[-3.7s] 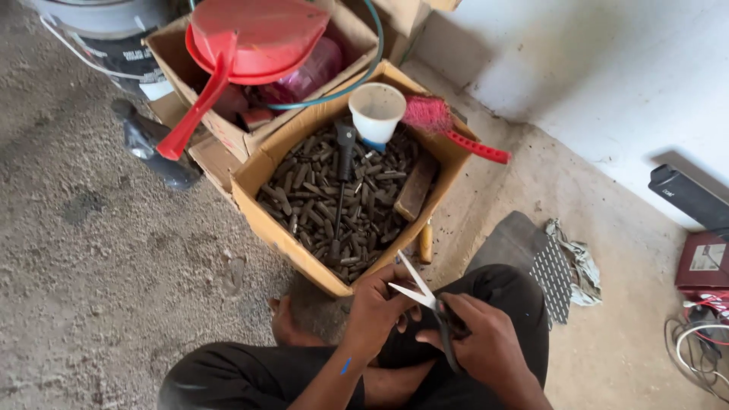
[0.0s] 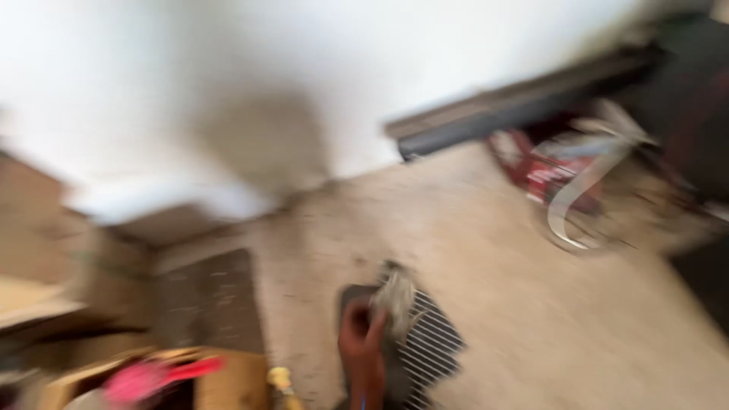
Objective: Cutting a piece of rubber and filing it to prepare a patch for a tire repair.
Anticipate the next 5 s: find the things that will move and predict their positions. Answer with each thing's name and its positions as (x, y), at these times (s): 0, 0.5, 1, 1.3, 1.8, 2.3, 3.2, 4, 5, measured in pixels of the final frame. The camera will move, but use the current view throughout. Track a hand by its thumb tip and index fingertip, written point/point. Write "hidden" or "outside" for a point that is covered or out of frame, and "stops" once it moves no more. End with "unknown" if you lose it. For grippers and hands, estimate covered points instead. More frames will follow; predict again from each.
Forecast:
black-handled scissors: hidden outside outside outside outside outside outside (332, 401) outside
dirty grey rag: (394, 298) outside outside hidden outside outside outside outside outside
left hand: (382, 320)/(373, 312) outside outside outside outside outside outside outside outside

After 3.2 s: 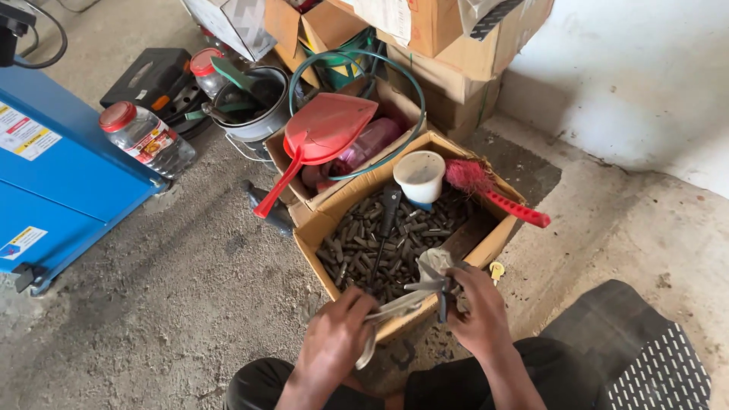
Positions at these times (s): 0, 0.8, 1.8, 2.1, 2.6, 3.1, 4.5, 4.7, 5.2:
black-handled scissors: (443, 289) (594, 330) (613, 372) (619, 386) stops
dirty grey rag: (408, 300) (435, 358) (381, 372) (375, 373) (356, 376) (313, 376) (369, 397) (370, 385) (392, 378)
dark wooden block: (468, 236) (468, 236) (468, 236) (468, 236) (471, 239) (489, 277) outside outside outside
left hand: (373, 319)/(372, 310) (335, 351)/(344, 339) (311, 352)/(313, 347) (314, 362)/(311, 361) (307, 379)/(302, 385) (312, 366)/(309, 346) outside/(364, 307) (382, 401)/(353, 303) (385, 369)/(379, 347)
right hand: (445, 296)/(448, 271) (590, 355)/(603, 330) (520, 298)/(515, 274) (458, 282)/(436, 264) (446, 281)/(437, 254) (461, 245)/(466, 231) (396, 327)/(376, 327) (395, 319)/(381, 317) (423, 314)/(415, 308)

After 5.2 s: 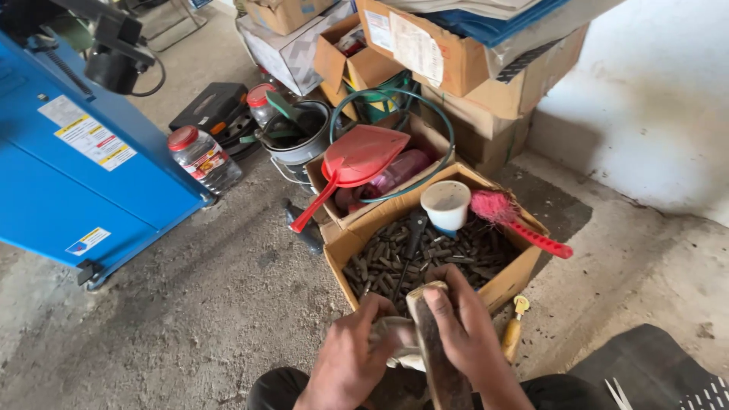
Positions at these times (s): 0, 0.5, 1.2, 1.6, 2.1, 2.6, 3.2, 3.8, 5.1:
dirty grey rag: (399, 342) (410, 327) (415, 326) (422, 341) (430, 333) (427, 320) (442, 351) (447, 343) (421, 332)
dark wooden block: (437, 347) (503, 338) (518, 336) (509, 327) (547, 305) (480, 323) (487, 305) (457, 316) (449, 310)
left hand: (393, 332)/(390, 313) (383, 325)/(392, 309) (392, 301)/(400, 315) (413, 332)/(415, 342) (416, 326)/(425, 330) (419, 310)/(427, 320) (443, 356)/(434, 311) (421, 343)/(420, 302) (406, 326)/(407, 294)
right hand: (431, 288)/(425, 287) (460, 273)/(459, 270) (480, 275)/(468, 280) (509, 264)/(487, 267) (615, 279)/(574, 271) (518, 272)/(489, 267) (518, 268)/(483, 266) (467, 295)/(453, 278) (485, 319)/(470, 271)

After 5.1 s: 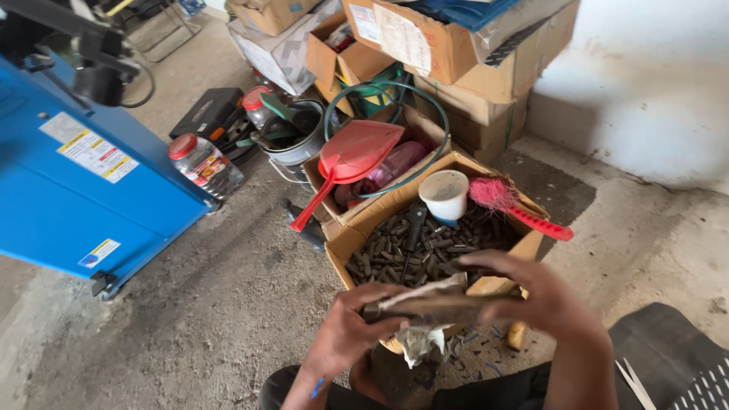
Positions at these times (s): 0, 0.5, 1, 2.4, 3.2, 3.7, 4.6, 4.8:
dirty grey rag: (421, 330) (411, 318) (396, 300) (409, 307) (423, 322) (430, 330) (414, 330) (410, 330)
dark wooden block: (439, 309) (407, 297) (401, 277) (403, 290) (413, 303) (423, 308) (417, 309) (409, 311)
left hand: (406, 325)/(406, 293) (388, 306)/(382, 285) (373, 290)/(363, 265) (377, 304)/(370, 271) (390, 308)/(384, 281) (416, 327)/(416, 306) (398, 330)/(399, 312) (384, 334)/(397, 313)
right hand: (486, 315)/(469, 266) (430, 294)/(430, 278) (429, 280)/(429, 274) (427, 293)/(431, 271) (444, 307)/(445, 280) (441, 317)/(442, 292) (438, 316)/(436, 289) (437, 315)/(435, 289)

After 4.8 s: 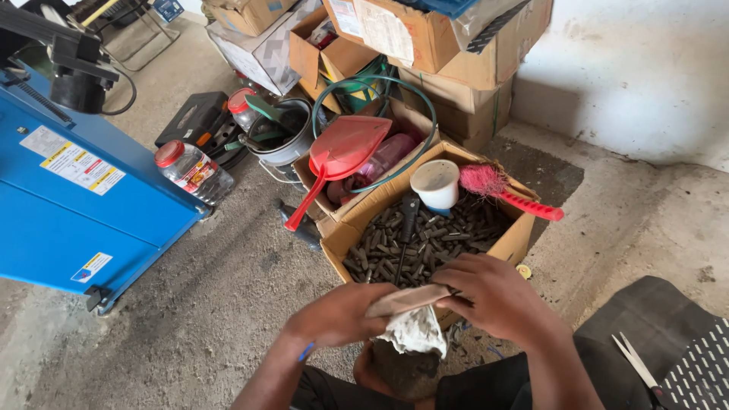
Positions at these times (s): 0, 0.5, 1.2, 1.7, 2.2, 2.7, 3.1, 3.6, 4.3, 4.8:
dirty grey rag: (412, 321) (413, 317) (427, 306) (424, 304) (415, 312) (407, 309) (404, 308) (420, 330) outside outside
dark wooden block: (410, 302) (413, 306) (422, 299) (424, 297) (415, 302) (407, 301) (404, 301) (422, 323) outside outside
left hand: (385, 327)/(397, 305) (364, 327)/(389, 289) (413, 353)/(403, 265) (374, 301)/(395, 265) (383, 338)/(386, 278) (393, 337)/(382, 289) (390, 332)/(373, 292) (391, 351)/(393, 313) (516, 399)/(507, 359) (585, 398)/(562, 362)
right hand: (439, 304)/(436, 277) (445, 319)/(441, 291) (464, 318)/(444, 262) (468, 320)/(441, 256) (458, 316)/(433, 261) (447, 312)/(426, 260) (428, 331)/(419, 257) (459, 336)/(448, 299) outside/(587, 403) outside

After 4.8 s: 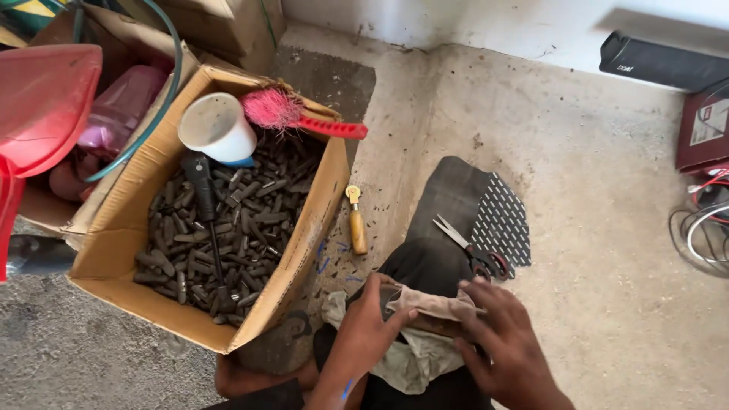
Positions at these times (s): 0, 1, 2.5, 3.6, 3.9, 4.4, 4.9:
dirty grey rag: (419, 339) (425, 329) (420, 301) (411, 292) (409, 291) (414, 287) (413, 283)
dark wooden block: (435, 312) (432, 290) (443, 258) (430, 259) (429, 257) (439, 258) (438, 264)
left hand: (415, 311)/(391, 286) (401, 309)/(411, 293) (408, 257)/(420, 239) (386, 273)/(412, 229) (413, 254)/(400, 216) (414, 263)/(408, 231) (388, 259)/(413, 234)
right hand: (459, 337)/(457, 299) (458, 316)/(458, 294) (465, 274)/(473, 259) (471, 293)/(457, 265) (459, 290)/(454, 268) (459, 285)/(474, 264) (462, 289)/(472, 274)

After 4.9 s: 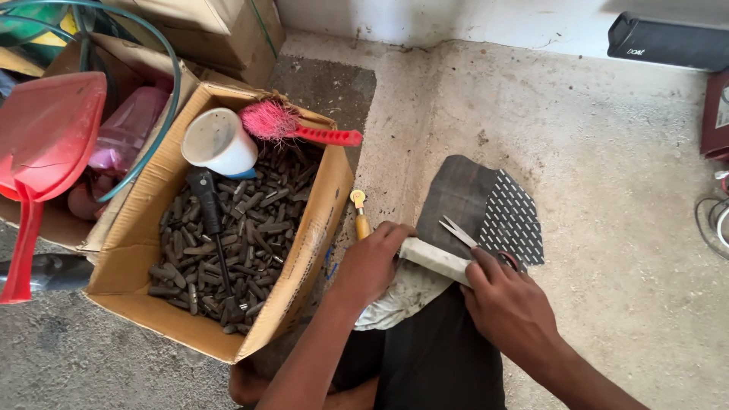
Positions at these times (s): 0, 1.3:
left hand: (389, 258)/(413, 232) (403, 322)/(402, 312)
right hand: (465, 288)/(475, 272) (456, 304)/(466, 273)

